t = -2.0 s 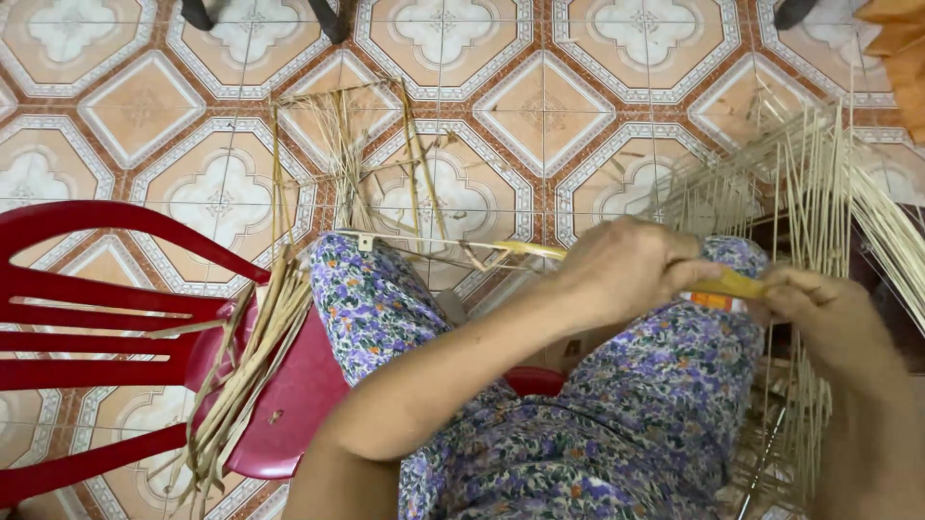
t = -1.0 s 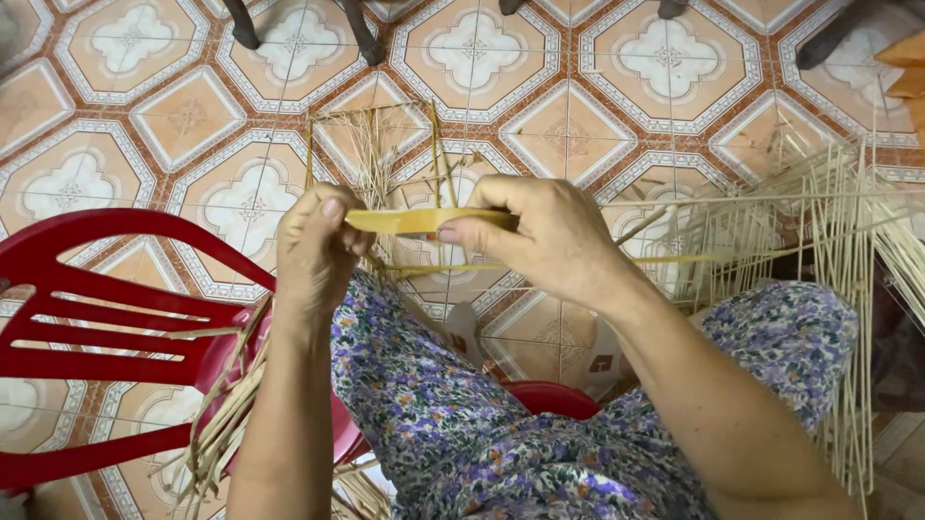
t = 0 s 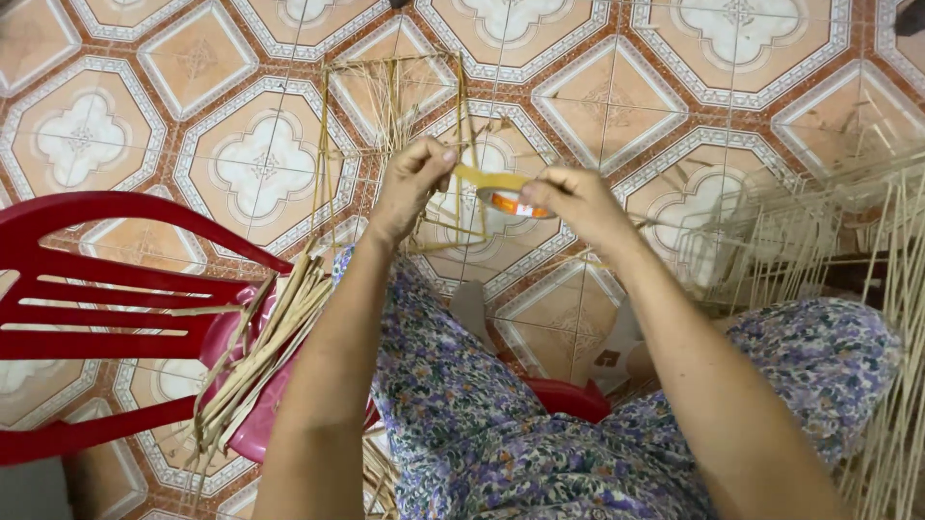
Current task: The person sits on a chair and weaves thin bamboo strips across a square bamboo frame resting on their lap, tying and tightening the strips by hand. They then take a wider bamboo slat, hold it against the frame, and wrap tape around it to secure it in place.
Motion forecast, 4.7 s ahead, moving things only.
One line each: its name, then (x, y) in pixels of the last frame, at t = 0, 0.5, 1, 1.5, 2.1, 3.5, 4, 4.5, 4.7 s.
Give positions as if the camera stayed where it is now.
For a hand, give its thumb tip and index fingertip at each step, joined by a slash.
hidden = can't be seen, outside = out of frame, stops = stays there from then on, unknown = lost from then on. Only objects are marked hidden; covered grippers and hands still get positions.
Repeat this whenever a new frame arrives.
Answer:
roll of yellow tape: (517, 195) (464, 250) (458, 257) (457, 256) (558, 259) (821, 274) (822, 278) (811, 278) (807, 278)
thin rectangular frame with white tabs: (614, 253) (601, 277) (598, 287) (591, 285) (591, 285) (589, 267) stops
left hand: (450, 149)/(445, 168) (412, 228)/(417, 229) (416, 247)/(422, 241) (414, 247)/(419, 239) (413, 248)/(417, 240) (402, 244)/(404, 238) (403, 245)/(402, 240) (404, 247)/(401, 240) (418, 249)/(425, 236)
right hand: (525, 188)/(526, 202) (462, 238)/(467, 246) (459, 249)/(456, 249) (465, 245)/(462, 247) (569, 247)/(565, 252) (791, 274)/(795, 271) (789, 275)/(796, 275) (778, 280)/(788, 276) (777, 278)/(786, 276)

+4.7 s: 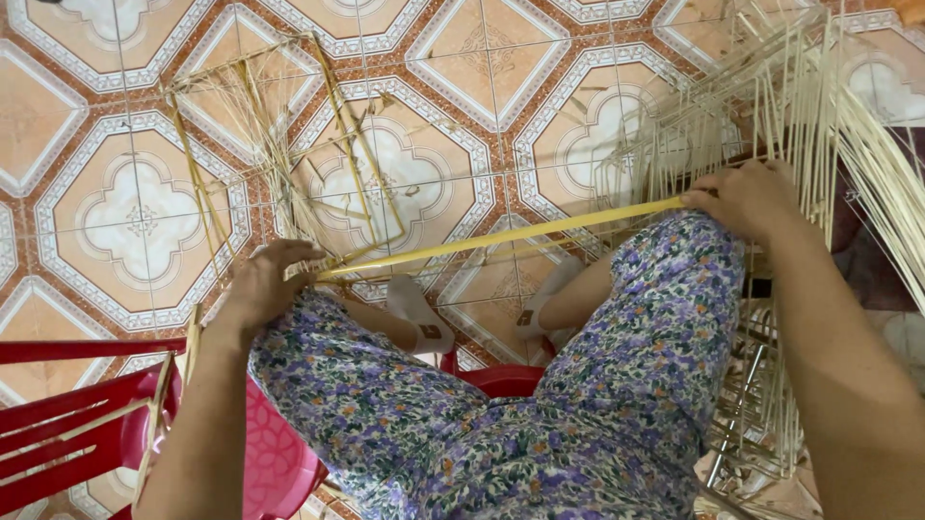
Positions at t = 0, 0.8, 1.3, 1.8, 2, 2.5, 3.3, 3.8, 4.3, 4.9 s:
roll of yellow tape: (711, 194) (701, 198) (708, 162) (542, 219) (406, 242) (371, 263) (786, 174) (756, 121) (729, 134) (666, 159)
thin rectangular frame with white tabs: (503, 246) (492, 242) (484, 225) (449, 292) (462, 290) (423, 297) (517, 227) (513, 236) (503, 243) (494, 243)
left hand: (321, 279)/(324, 262) (601, 216)/(597, 214) (658, 177)/(646, 180) (414, 271)/(452, 285) (336, 266)/(371, 280) (307, 280)/(322, 288) (331, 302)/(337, 306) (325, 301)/(332, 308) (327, 303)/(334, 310) (370, 292)/(372, 282)
right hand: (684, 202)/(694, 196) (678, 198)/(682, 196) (699, 166)/(706, 175) (592, 248)/(610, 243) (434, 245)/(443, 260) (389, 262)/(402, 272) (761, 173)/(761, 158) (724, 122)/(729, 109) (704, 133)/(708, 123) (679, 148)/(671, 139)

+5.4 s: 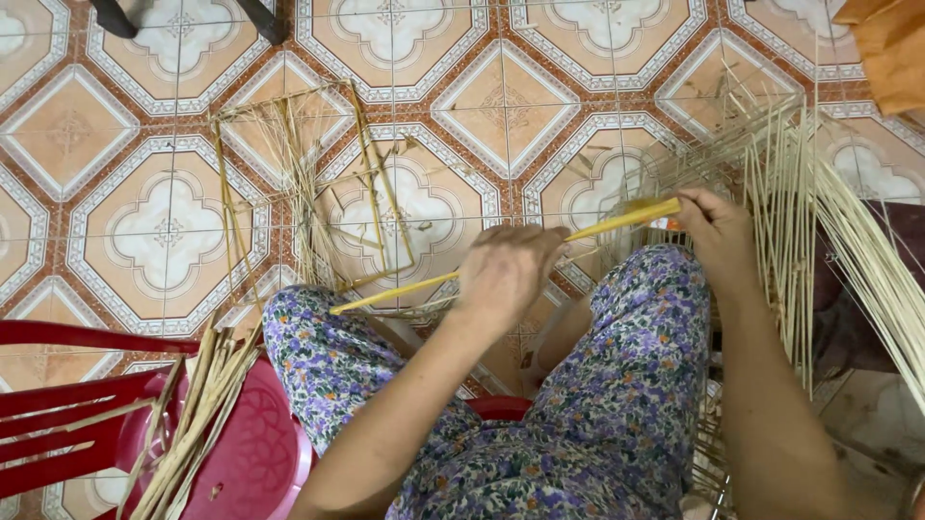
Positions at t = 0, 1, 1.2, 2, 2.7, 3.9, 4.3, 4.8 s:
roll of yellow tape: (662, 212) (366, 209) (334, 248) (331, 268) (727, 200) (708, 214) (702, 205) (695, 210)
thin rectangular frame with white tabs: (506, 270) (448, 251) (436, 263) (484, 258) (494, 250) stops
left hand: (563, 247)/(564, 233) (306, 215)/(320, 244) (275, 251)/(291, 267) (298, 284)/(304, 280) (300, 267)/(304, 269) (299, 268)/(301, 265) (319, 264)/(318, 256) (445, 250)/(443, 245)
right hand: (680, 206)/(669, 196) (369, 213)/(375, 217) (322, 250)/(340, 252) (316, 270)/(344, 263) (696, 197)/(710, 193) (685, 209)/(701, 212) (686, 204)/(699, 207) (676, 205)/(692, 212)

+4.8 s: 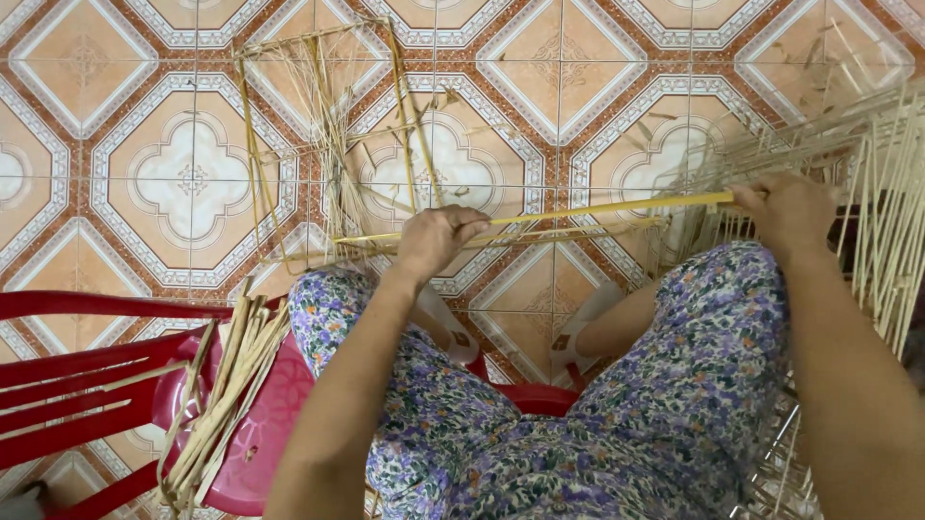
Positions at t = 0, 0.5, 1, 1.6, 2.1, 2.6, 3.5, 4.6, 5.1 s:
roll of yellow tape: (752, 196) (745, 198) (712, 209) (908, 216) (560, 257) (461, 284) (715, 235) (680, 226) (673, 220)
thin rectangular frame with white tabs: (535, 228) (538, 229) (524, 235) (534, 246) (568, 236) (528, 282) (553, 278) (550, 287) (547, 290)
left hand: (488, 228)/(485, 222) (558, 212)/(550, 197) (667, 219)/(671, 203) (732, 229)/(718, 243) (421, 266)/(435, 284) (385, 287)/(396, 278) (390, 295)/(396, 292) (388, 297)/(390, 298) (403, 293)/(400, 258)
right hand: (732, 190)/(747, 198) (725, 191)/(741, 201) (703, 194)/(719, 198) (825, 217)/(834, 223) (628, 274)/(614, 260) (506, 292)/(483, 282) (715, 237)/(703, 222) (655, 273)/(667, 255) (640, 277)/(659, 256)

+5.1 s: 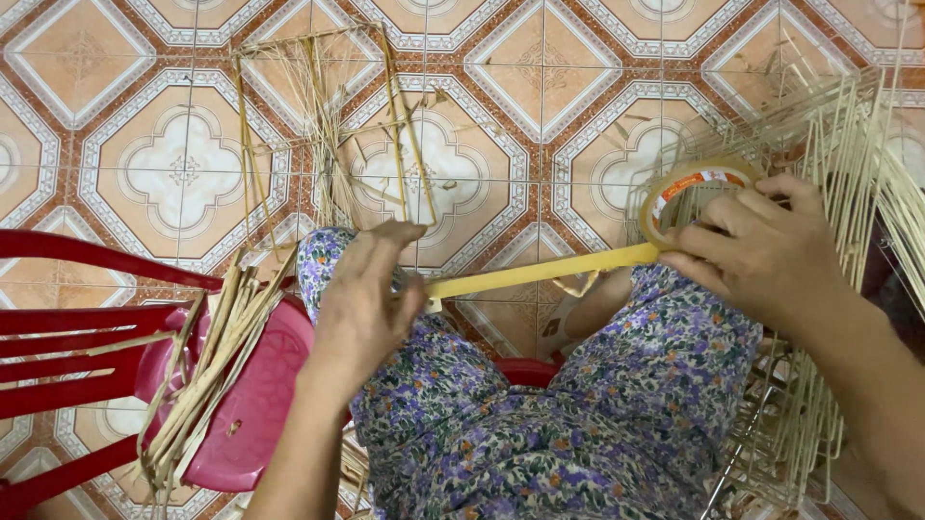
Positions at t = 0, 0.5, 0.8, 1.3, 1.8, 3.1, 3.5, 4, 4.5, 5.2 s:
roll of yellow tape: (701, 207) (698, 208) (700, 214) (715, 216) (693, 222) (662, 170) (656, 168) (654, 171) (652, 163) (671, 167)
thin rectangular frame with white tabs: (575, 274) (572, 267) (574, 261) (571, 263) (559, 267) (564, 253) (561, 257) stops
large dark scissors: hidden hidden hidden hidden hidden hidden hidden hidden (882, 364) (737, 357)
left hand: (427, 276)/(425, 239) (534, 267)/(532, 261) (596, 258)/(595, 250) (594, 253)/(604, 239) (628, 253)/(611, 252) (630, 225)/(642, 207) (629, 226)/(638, 206) (628, 232)/(636, 209) (623, 221)/(631, 199) (633, 224)/(648, 203)
right hand: (666, 264)/(686, 243) (662, 262)/(675, 235) (686, 253)/(690, 232) (690, 259)/(697, 242) (684, 251)/(695, 234) outside/(923, 226) (858, 363)/(871, 365) (840, 333)/(882, 345) (867, 373)/(888, 360) (751, 427)/(753, 338)

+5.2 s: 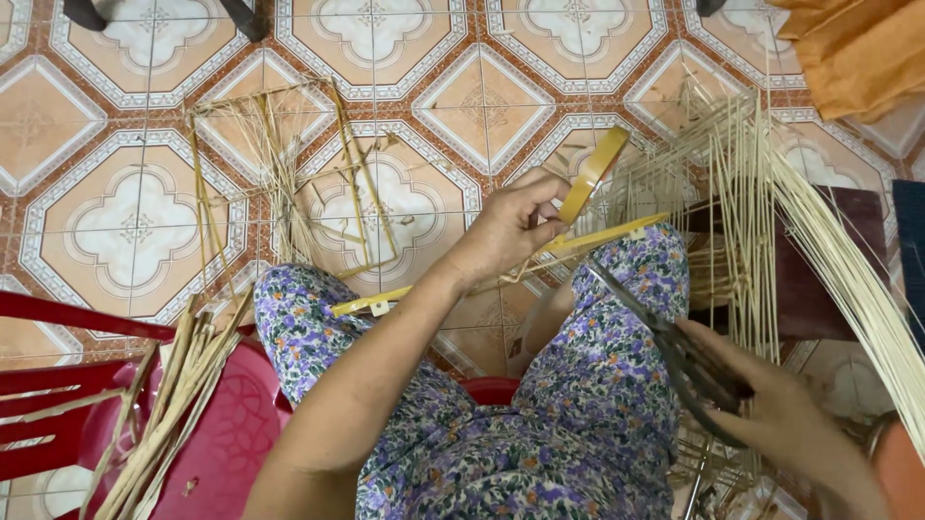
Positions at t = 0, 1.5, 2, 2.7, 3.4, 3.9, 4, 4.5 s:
roll of yellow tape: (593, 175) (585, 184) (575, 175) (511, 120) (485, 165) (510, 180) (505, 180) (196, 271)
thin rectangular frame with white tabs: (503, 267) (501, 267) (497, 263) (493, 267) (488, 247) (501, 255) stops
large dark scissors: (679, 347) (813, 377) hidden hidden hidden hidden hidden hidden
left hand: (566, 229)/(576, 208) (562, 240)/(565, 219) (556, 230)/(553, 213) (521, 182)/(511, 159) (484, 231)/(484, 174) (456, 214)/(459, 176) (478, 211)/(481, 187) (224, 306)/(232, 295)
right hand: (699, 412)/(691, 327) (801, 373)/(809, 363) (785, 315)/(802, 307) (514, 258)/(508, 243) (500, 217)/(501, 184) (502, 229)/(506, 217) (501, 232)/(502, 214) (499, 259)/(495, 238)

